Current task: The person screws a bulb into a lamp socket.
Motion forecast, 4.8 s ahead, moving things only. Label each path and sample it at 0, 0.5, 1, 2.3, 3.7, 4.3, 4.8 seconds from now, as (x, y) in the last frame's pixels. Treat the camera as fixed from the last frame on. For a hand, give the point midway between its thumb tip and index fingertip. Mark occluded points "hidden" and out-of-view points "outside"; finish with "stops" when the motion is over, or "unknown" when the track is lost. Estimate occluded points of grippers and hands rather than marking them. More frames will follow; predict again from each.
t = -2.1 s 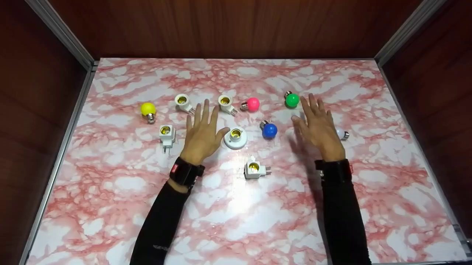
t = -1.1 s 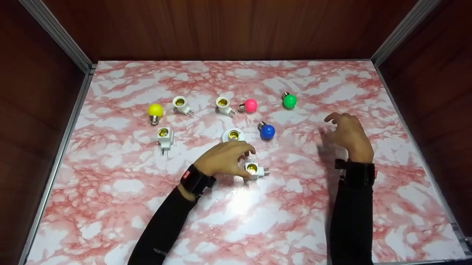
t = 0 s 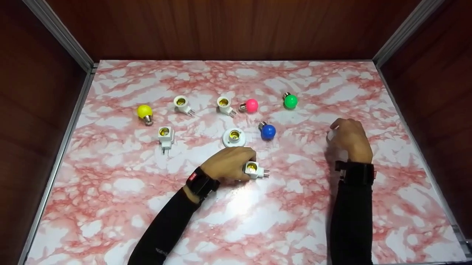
white plug-in socket with red switch: (254, 171) (254, 164) (250, 152) (243, 134) stops
white bulb: (331, 135) (324, 122) (312, 119) (272, 132) (265, 134) (265, 132) (264, 130)
left hand: (254, 170) (254, 163) (252, 153) (249, 133) stops
right hand: (333, 132) (325, 119) (311, 114) (274, 131) (268, 134) (268, 130) (268, 126)

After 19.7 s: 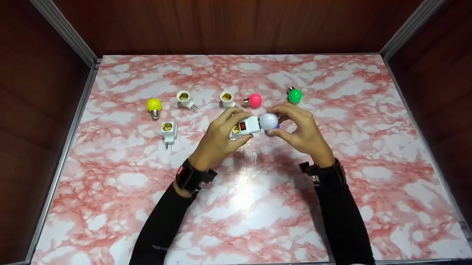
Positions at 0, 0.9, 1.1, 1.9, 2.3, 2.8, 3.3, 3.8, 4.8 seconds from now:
white plug-in socket with red switch: (249, 125) (259, 134) (261, 136) (280, 149) (292, 157) (300, 160) stops
white bulb: (268, 121) (273, 125) (276, 127) (292, 138) (300, 148) (304, 153) stops
left hand: (256, 123) (258, 128) (261, 131) (282, 144) (293, 152) (298, 157) (298, 159) (291, 152) (246, 125)
right hand: (271, 120) (277, 123) (279, 126) (298, 136) (305, 146) (309, 151) (310, 153) (314, 143) (282, 120)

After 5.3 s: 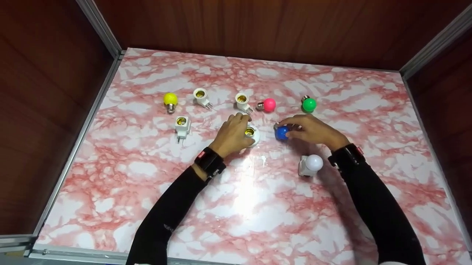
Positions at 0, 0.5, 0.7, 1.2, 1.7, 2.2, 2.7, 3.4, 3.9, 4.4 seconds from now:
round white lamp socket: (249, 135) (251, 135) (251, 134) (254, 128) (260, 120) (261, 118) (263, 120) stops
blue bulb: (282, 132) (282, 133) (282, 132) (297, 122) (311, 118) (312, 121) (298, 121) (291, 124) (289, 122) (288, 120)
left hand: (255, 129) (255, 134) (255, 133) (259, 125) (265, 116) stops
right hand: (286, 128) (285, 130) (285, 130) (300, 120) (316, 117) (315, 119) (302, 120) (295, 124) (292, 123) (290, 121)

